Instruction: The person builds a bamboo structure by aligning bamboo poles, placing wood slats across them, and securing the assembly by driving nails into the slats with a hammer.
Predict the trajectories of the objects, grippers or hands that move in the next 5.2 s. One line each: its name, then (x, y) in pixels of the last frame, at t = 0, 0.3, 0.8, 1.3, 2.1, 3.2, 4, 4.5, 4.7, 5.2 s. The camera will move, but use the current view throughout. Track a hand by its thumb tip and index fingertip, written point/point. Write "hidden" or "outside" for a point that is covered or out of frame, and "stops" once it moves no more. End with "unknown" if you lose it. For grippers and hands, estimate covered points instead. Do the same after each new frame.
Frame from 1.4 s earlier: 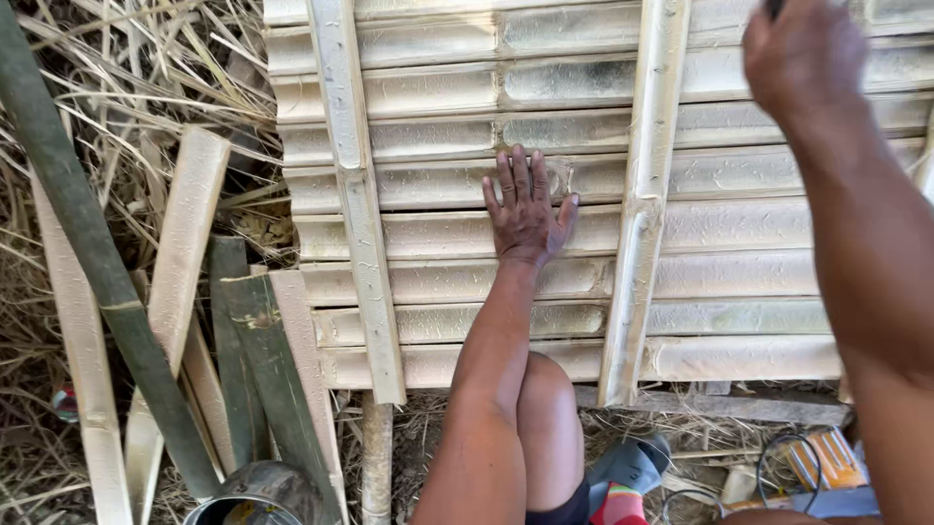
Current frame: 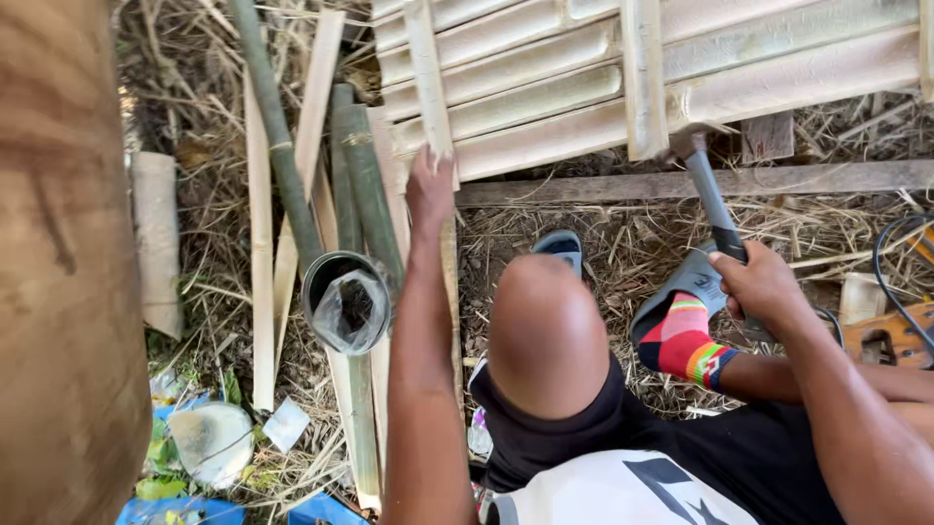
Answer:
bamboo slat panel: (628, 29) (628, 29) (628, 29) (628, 29) outside outside outside outside outside outside
claw hammer with blue-grey and black handle: (719, 222) (749, 262) outside (818, 284) (796, 275) stops
short dark wooden block: (768, 137) (768, 137) (768, 137) (768, 137) (768, 137) hidden (807, 142) (793, 165) (787, 177) hidden
left hand: (447, 153)/(429, 144) (479, 214)/(465, 208) (491, 158)/(488, 158) (576, 158)/(583, 174) (494, 153)/(499, 156) (659, 117)/(684, 127) (700, 77)/(690, 90) (678, 116)/(670, 123) (675, 128)/(671, 133) (698, 124)/(708, 148)
right hand: (712, 256)/(725, 272) (734, 287)/(748, 304) outside (843, 254)/(865, 255) (843, 186)/(846, 208) (909, 49)/(892, 77) (795, 130)/(773, 140) (776, 163)/(768, 161) (907, 133)/(874, 134) (866, 111)/(853, 114)

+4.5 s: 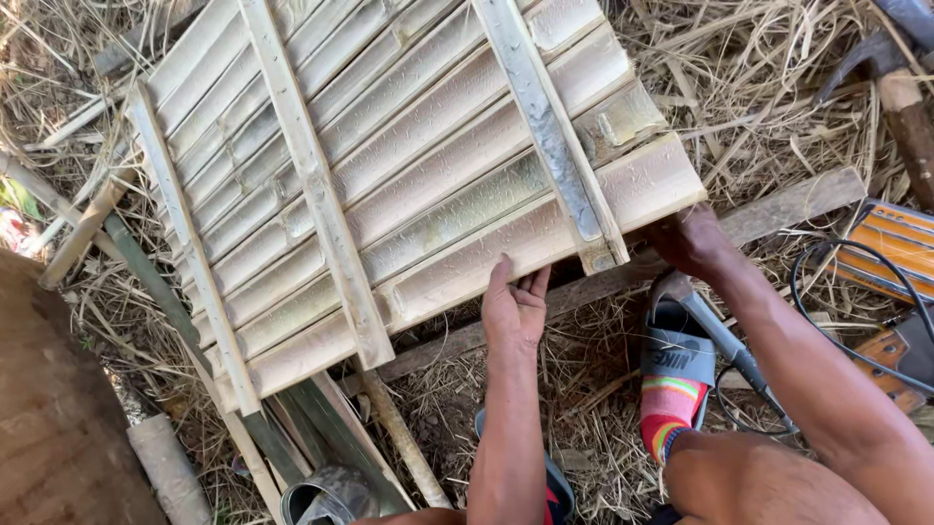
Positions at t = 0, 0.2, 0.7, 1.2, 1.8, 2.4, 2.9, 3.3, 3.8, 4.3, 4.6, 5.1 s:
bamboo slat panel: (299, 131) (302, 143) (314, 135) (326, 137) (342, 191) stops
claw hammer with blue-grey and black handle: (725, 343) (725, 343) (725, 343) (725, 343) (744, 342) (742, 241) (715, 242) (713, 244) (730, 257) (727, 285) (704, 269) (606, 260)
left hand: (504, 260)/(510, 255) (516, 260)/(523, 255) (545, 233)/(575, 240) (552, 235)/(580, 247) (654, 243)/(568, 190) (654, 250)/(571, 181) (654, 238)/(570, 172) (660, 245)/(576, 180) (607, 246)/(577, 194) (608, 245)/(575, 190) (610, 252)/(572, 189) (615, 254)/(576, 182)
right hand: (651, 226)/(647, 221) (748, 175)/(724, 174) (701, 157)/(694, 158) (745, 162)/(758, 145) (749, 354)/(766, 345) (735, 267)/(770, 263) (715, 259)/(743, 249) (715, 253)/(746, 248) (728, 272)/(753, 256) (738, 308)/(767, 295) (719, 285)/(750, 273) (655, 264)/(669, 252)

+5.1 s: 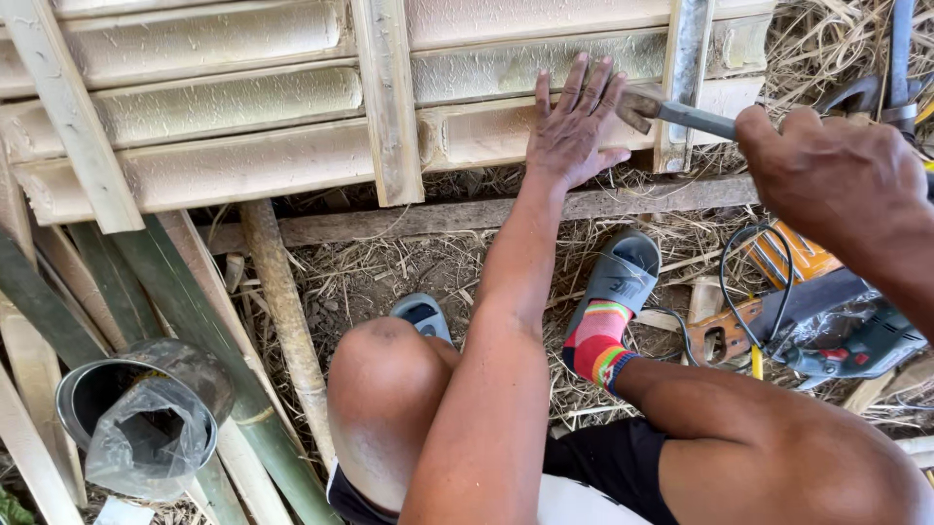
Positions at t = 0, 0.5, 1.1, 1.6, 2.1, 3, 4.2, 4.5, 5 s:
claw hammer with blue-grey and black handle: (725, 128) (736, 149) (738, 129) (791, 149) (757, 157) (757, 119) outside outside outside
left hand: (629, 161)/(621, 73) (632, 159)/(626, 68) (636, 155)/(626, 66) (631, 166)/(623, 73) (624, 166)/(615, 77) (680, 154)/(619, 69) (688, 152)/(625, 61) (693, 148)/(626, 62) (697, 145)/(632, 57)
right hand: (764, 145)/(776, 138) (754, 159)/(778, 165) (774, 142)/(787, 144) (784, 168)/(805, 155) (770, 184)/(787, 180) (728, 120)/(742, 133) (789, 16)/(821, 31) outside outside

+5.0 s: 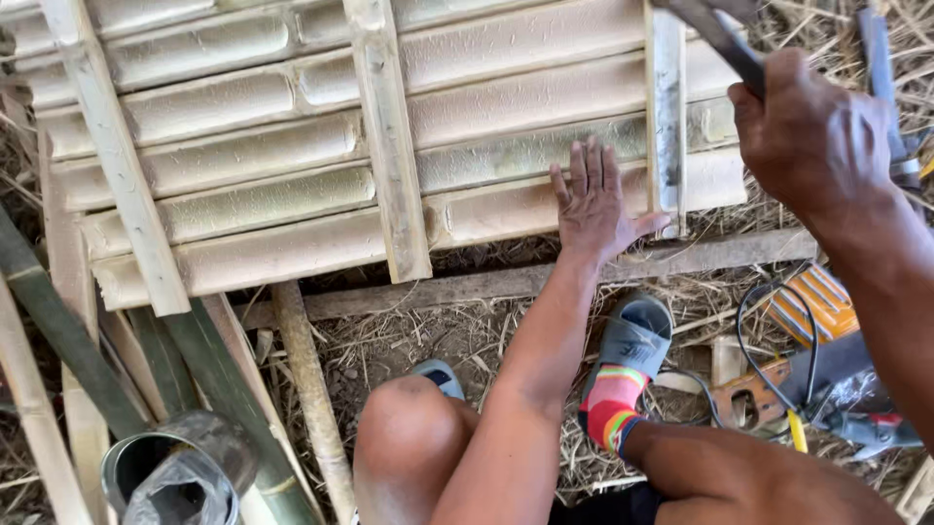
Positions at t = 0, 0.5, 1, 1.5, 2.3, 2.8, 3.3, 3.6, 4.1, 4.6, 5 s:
claw hammer with blue-grey and black handle: (747, 66) (747, 102) (707, 117) (802, 191) (724, 115) (778, 120) (684, 135) (774, 105) (768, 76) (751, 62) (746, 16)
left hand: (669, 222)/(602, 146) (668, 217)/(603, 142) (651, 233)/(598, 147) (562, 235)/(569, 206) (637, 184)/(569, 111) (635, 173)/(562, 103) (635, 175)/(554, 111) (636, 177)/(557, 115) (642, 173)/(558, 109) (652, 131)/(567, 72) (650, 134)/(566, 74)
right hand: (746, 102)/(778, 104) (730, 120)/(765, 111) (706, 137)/(723, 142) (780, 186)/(784, 182) (711, 147)/(713, 162) (743, 139)/(736, 155) (689, 163)/(703, 165) (752, 117)/(771, 106) (750, 80)/(754, 74) (747, 92)/(771, 71) (778, 29)/(799, 42)

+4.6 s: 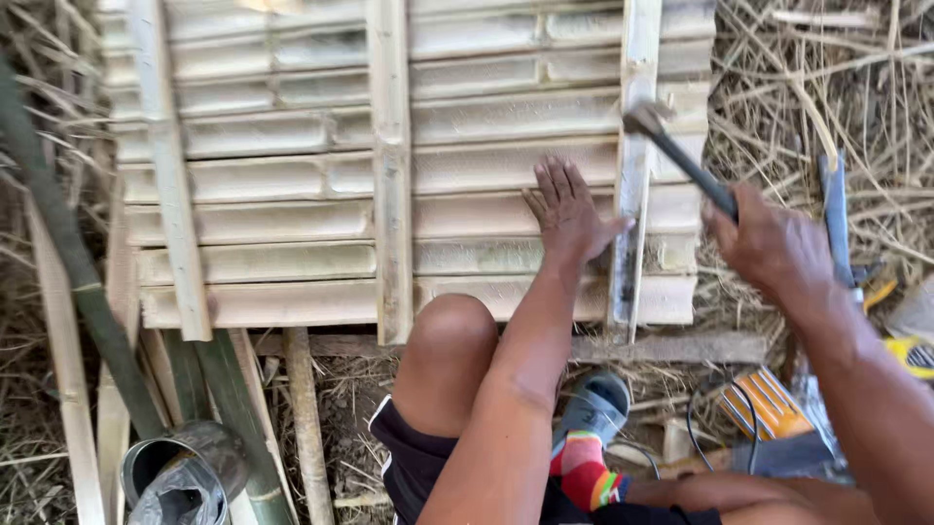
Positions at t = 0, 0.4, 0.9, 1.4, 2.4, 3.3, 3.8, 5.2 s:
claw hammer with blue-grey and black handle: (711, 187) (707, 151) (740, 139) (734, 176) (730, 111) (647, 32) (711, 41) (738, 15)
left hand: (632, 222)/(563, 161) (630, 224)/(562, 163) (633, 215)/(563, 161) (663, 206)/(674, 170) (680, 210)/(681, 147) (703, 205)/(694, 151) (714, 200)/(712, 134) (679, 214)/(671, 162)
right hand: (705, 211)/(728, 196) (731, 166)/(750, 178) (726, 175)/(746, 172) (714, 177)/(709, 191) (707, 126)/(718, 127) (683, 64)/(714, 44) (711, 57)/(735, 44) (723, 22)/(721, 36)

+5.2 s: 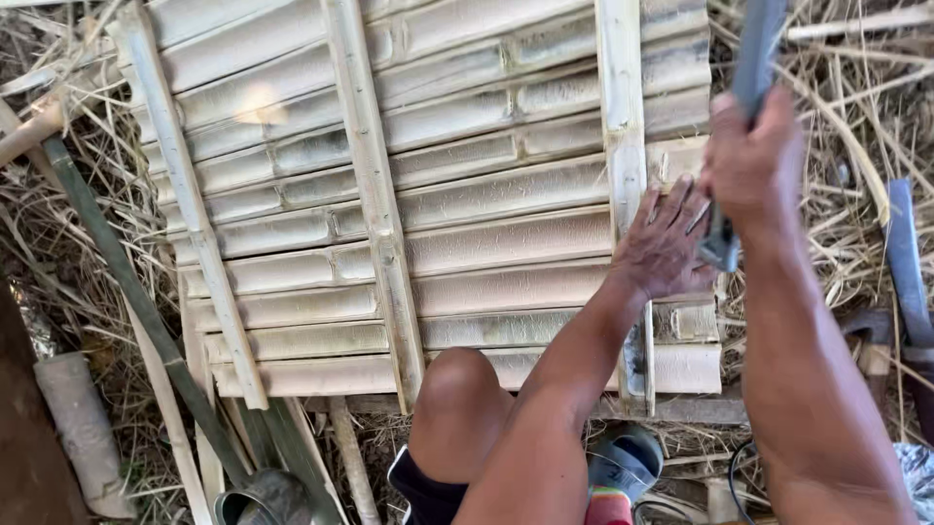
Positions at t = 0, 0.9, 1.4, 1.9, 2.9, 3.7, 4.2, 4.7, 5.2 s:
bamboo slat panel: (379, 201) (379, 201) (379, 201) (382, 217) (366, 245) (364, 235) (364, 235) (372, 238) (336, 227)
claw hammer with blue-grey and black handle: (750, 88) (724, 83) (746, 177) (789, 270) (739, 258) (713, 238) (753, 241) (738, 230) (735, 257)
left hand: (711, 287)/(702, 223) (727, 278)/(713, 205) (716, 257)/(702, 203) (651, 228)/(597, 187) (620, 220)/(560, 185) (613, 227)/(572, 192) (552, 371)/(536, 370) (544, 419)/(568, 432) (505, 471)/(528, 469)
right hand: (728, 101)/(733, 108) (686, 124)/(714, 120) (739, 221)/(759, 221) (778, 303)/(781, 312) (734, 290)/(742, 301) (713, 266)/(729, 269) (756, 275)/(785, 265) (764, 236)/(779, 222) (588, 247)/(604, 210)

